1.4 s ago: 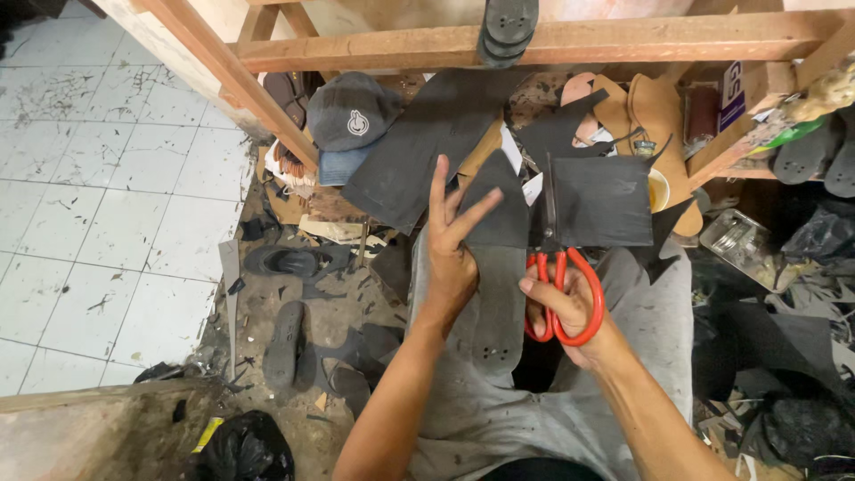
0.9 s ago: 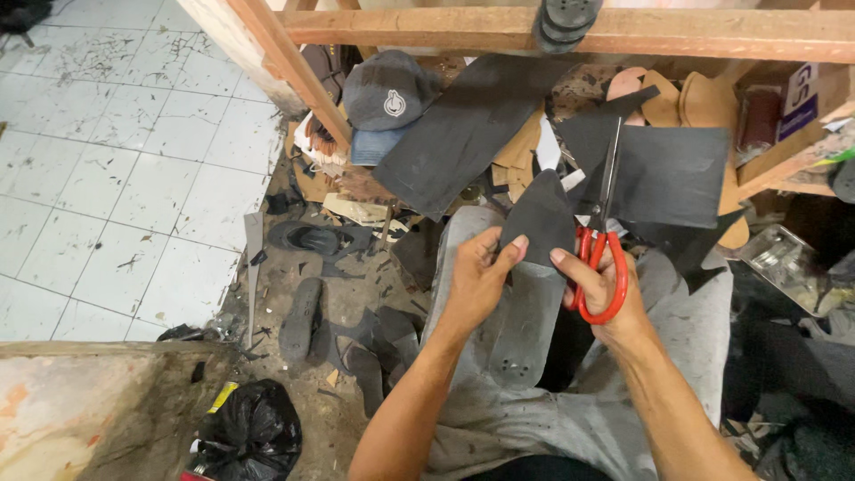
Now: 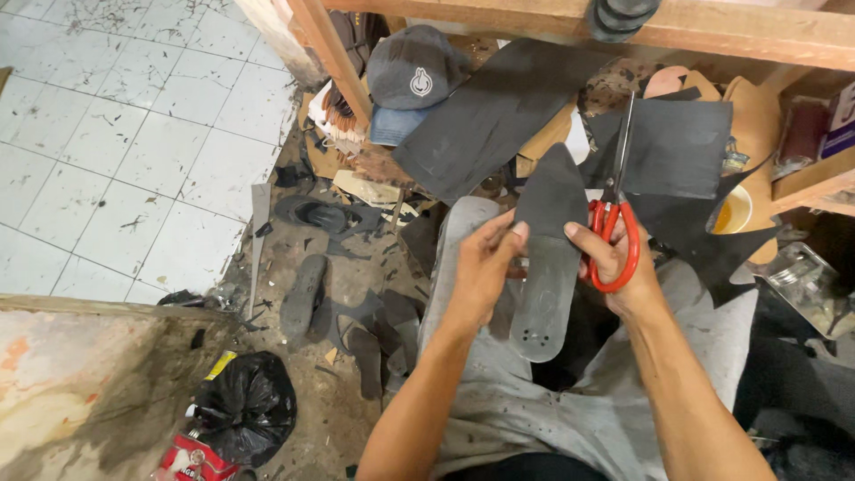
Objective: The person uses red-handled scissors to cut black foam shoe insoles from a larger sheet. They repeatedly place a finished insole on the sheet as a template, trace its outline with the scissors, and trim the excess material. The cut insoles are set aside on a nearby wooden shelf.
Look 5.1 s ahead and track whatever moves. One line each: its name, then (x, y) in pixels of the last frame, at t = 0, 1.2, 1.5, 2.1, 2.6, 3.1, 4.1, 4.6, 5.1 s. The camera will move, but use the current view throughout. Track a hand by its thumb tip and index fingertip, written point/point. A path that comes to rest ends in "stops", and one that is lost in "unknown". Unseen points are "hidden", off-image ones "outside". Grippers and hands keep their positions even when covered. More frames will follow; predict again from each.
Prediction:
red-handled scissors: (613, 204) (611, 194) (590, 162) (588, 166) (579, 169) (582, 172) hidden hidden (592, 170)
black pointed insole: (548, 251) (484, 218) (426, 206) (371, 319) hidden hidden hidden hidden hidden
large black foam sheet: (494, 118) (494, 118) (494, 118) (494, 118) (496, 114) (491, 98) (615, 284) (741, 281) (754, 311)
left hand: (517, 232)/(522, 216) (494, 246)/(493, 222) (426, 240)/(409, 221) (375, 315)/(362, 309) (453, 174)/(437, 177) (454, 173)/(456, 171) (465, 137)/(507, 127) (541, 151)/(548, 139) (577, 278)/(543, 208)
right hand: (571, 229)/(587, 230) (591, 174)/(589, 198) (584, 177)/(610, 166) (613, 198)/(614, 191) (577, 192)/(604, 161) (587, 208)/(605, 169) (679, 335)/(687, 282) (835, 406)/(840, 371) outside

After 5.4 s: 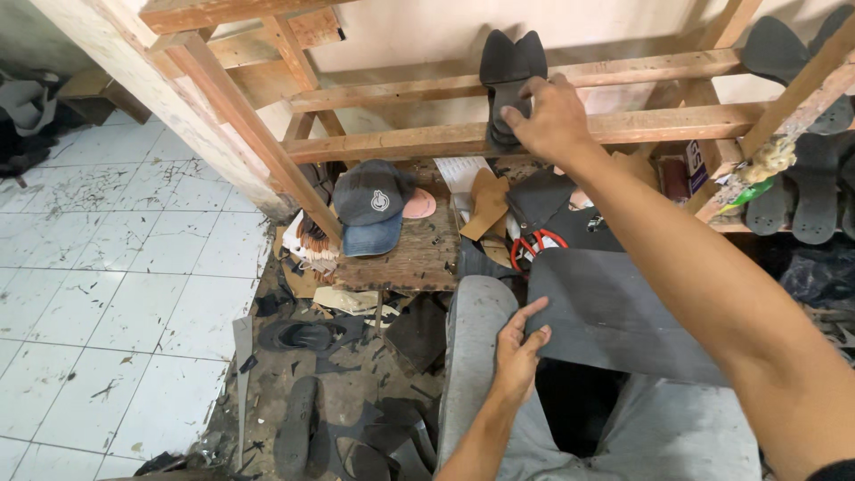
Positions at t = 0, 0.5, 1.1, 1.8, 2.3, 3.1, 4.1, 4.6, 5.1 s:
large black foam sheet: (655, 318) (635, 312) (601, 337) (604, 331) (604, 331) (604, 331) (604, 331) (618, 324) (662, 256)
stack of black insoles: (510, 86) (510, 80) (528, 69) (467, 184) (473, 198) (376, 429) (387, 390) (406, 380) (406, 380)
left hand: (552, 333)/(548, 301) (552, 333)/(552, 302) (478, 362)/(474, 338) (468, 221)/(470, 201) (468, 231)/(477, 214) (380, 396)/(364, 411) (389, 390)/(380, 399) (512, 327)/(510, 315) (584, 241)/(587, 224)
right hand: (502, 113)/(524, 95) (503, 86)/(539, 71) (528, 71)/(528, 68) (494, 249)/(512, 186) (509, 246)/(520, 198) (638, 226)/(634, 208) (754, 123)/(749, 106) unknown

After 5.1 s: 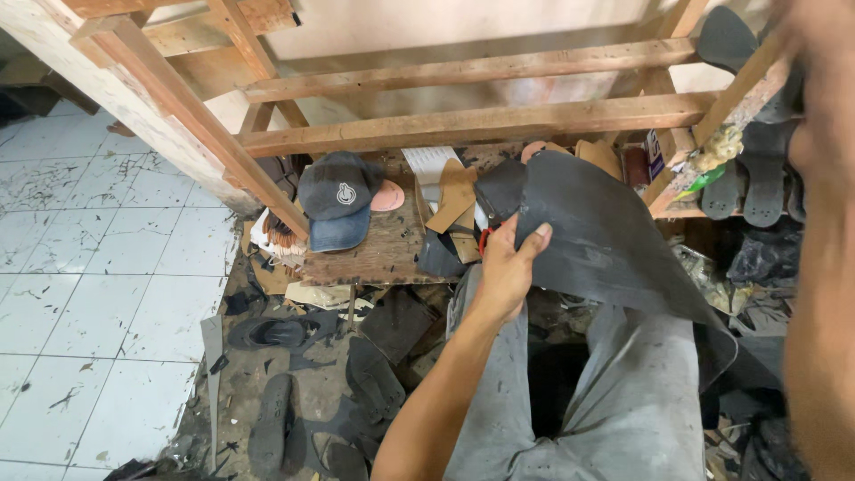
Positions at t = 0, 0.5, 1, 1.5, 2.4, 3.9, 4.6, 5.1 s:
red-handled scissors: (485, 238) (485, 238) (485, 238) (485, 238) (485, 238) (485, 238) (485, 238) (528, 320)
large black foam sheet: (615, 247) (623, 278) (613, 288) (605, 289) (611, 308) (606, 295) (598, 280) (607, 280)
black pointed insole: hidden (555, 312) (544, 358) (550, 342) (536, 340) (536, 354) (529, 338) (530, 337)
left hand: (546, 232)/(550, 214) (504, 273)/(515, 267) (501, 291)/(522, 296) (505, 287)/(527, 294) (497, 284)/(514, 292) (532, 332)/(529, 323) (525, 309)/(527, 295) (527, 308)/(528, 289)

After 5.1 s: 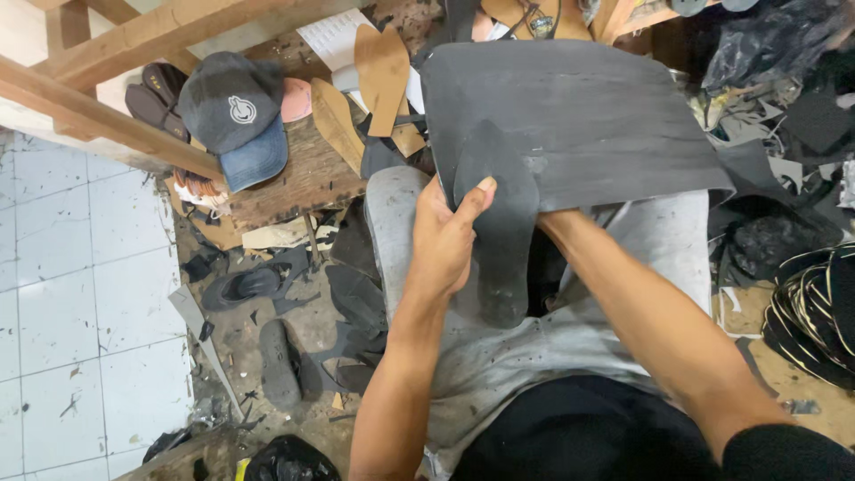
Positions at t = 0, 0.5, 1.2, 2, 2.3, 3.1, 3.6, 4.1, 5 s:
red-handled scissors: (494, 211) (588, 337) (576, 342) (549, 299) (550, 291) (532, 238) (497, 202) (487, 189) (503, 168)
large black foam sheet: (574, 123) (577, 136) (574, 133) (591, 146) (594, 150) (570, 135) (566, 126) (568, 124) (600, 123)
black pointed insole: (498, 220) (480, 235) (477, 234) (495, 255) (497, 261) (454, 224) (454, 207) (446, 198) (429, 157)
left hand: (487, 188)/(485, 166) (467, 198)/(466, 171) (465, 193)/(462, 170) (484, 223)/(480, 200) (486, 228)/(481, 204) (445, 193)/(439, 168) (445, 173)/(442, 151) (438, 166)/(434, 140) (435, 153)/(423, 119)
right hand: (482, 177)/(482, 174) (602, 343)/(562, 368) (602, 347)/(553, 366) (544, 312)/(539, 327) (546, 305)/(544, 323) (546, 235)/(522, 282) (514, 194)/(507, 241) (507, 177)/(498, 228) (523, 154)/(520, 205)

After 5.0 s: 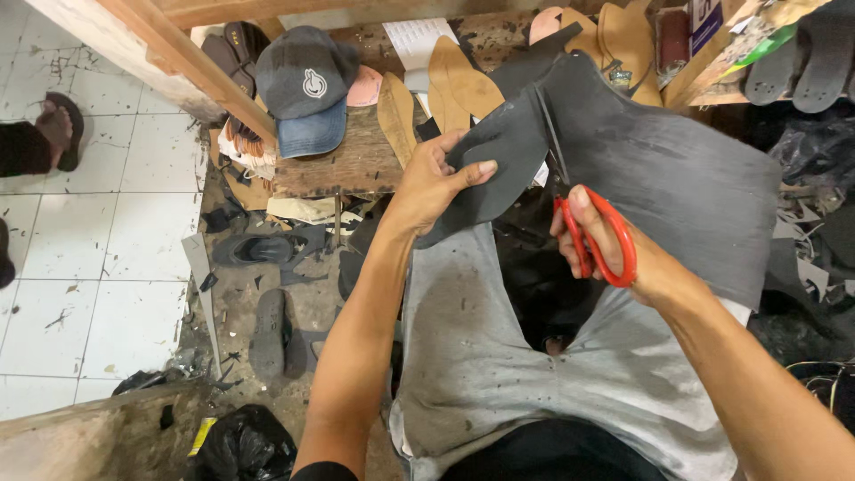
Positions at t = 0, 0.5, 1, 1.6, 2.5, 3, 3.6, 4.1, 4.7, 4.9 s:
red-handled scissors: (569, 198) (564, 203) (571, 251) (547, 244) (524, 223) (527, 220) (535, 228) (524, 223) (516, 230) (517, 230)
large black foam sheet: (661, 180) (646, 184) (640, 219) (627, 223) (609, 208) stops
black pointed insole: (484, 171) (469, 172) (447, 201) (434, 173) (431, 151) (427, 138) (413, 130) stops
left hand: (492, 169)/(487, 135) (479, 174)/(481, 138) (485, 230)/(485, 222) (471, 193)/(471, 176) (465, 191)/(459, 170) (459, 192)/(458, 165) (436, 196)/(437, 168) (435, 193)/(435, 163) (445, 190)/(441, 162) (443, 195)/(441, 167)
right hand: (582, 191)/(561, 239) (578, 194)/(566, 248) (571, 253)/(592, 288) (545, 249)/(563, 280) (527, 232)/(531, 256) (527, 226)/(539, 257) (536, 227)/(559, 268) (521, 232)/(536, 260) (510, 241)/(527, 264) (517, 240)/(529, 268)

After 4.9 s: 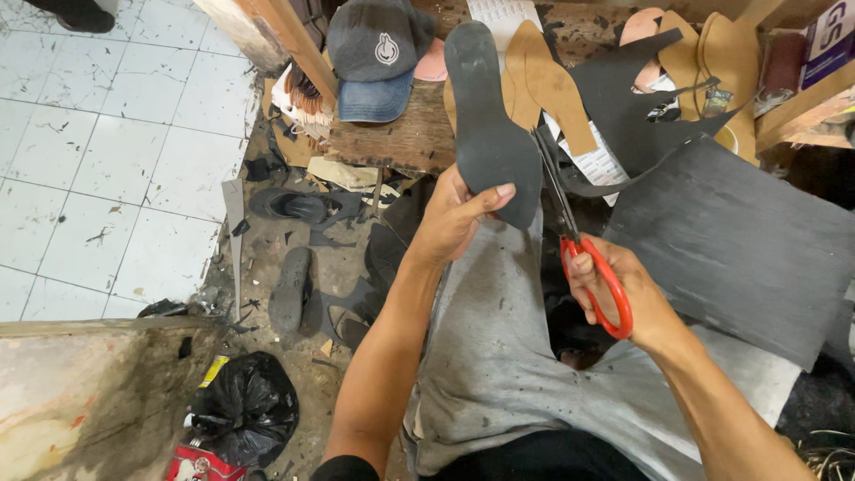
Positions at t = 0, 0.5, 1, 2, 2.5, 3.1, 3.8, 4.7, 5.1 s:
red-handled scissors: (574, 240) (577, 245) (580, 220) (572, 178) (581, 206) (550, 238) (613, 124) (572, 97) (572, 97)
large black foam sheet: (728, 247) (728, 247) (728, 247) (728, 247) (728, 247) (708, 249) (619, 249) (650, 238) (694, 212)
black pointed insole: (490, 124) (492, 127) (527, 225) (495, 189) (441, 115) stops
left hand: (503, 189)/(505, 159) (496, 197)/(502, 170) (485, 169)/(488, 144) (508, 235)/(501, 215) (449, 136)/(432, 118) (625, 265)/(633, 226) (513, 236)/(519, 240) (519, 219)/(531, 219) (570, 196)/(578, 192)
right hand: (574, 250)/(577, 281) (586, 249)/(574, 283) (542, 252)/(554, 252) (550, 192)/(540, 204) (561, 225)/(550, 240) (544, 281)/(518, 290) (598, 146)/(619, 148) unknown

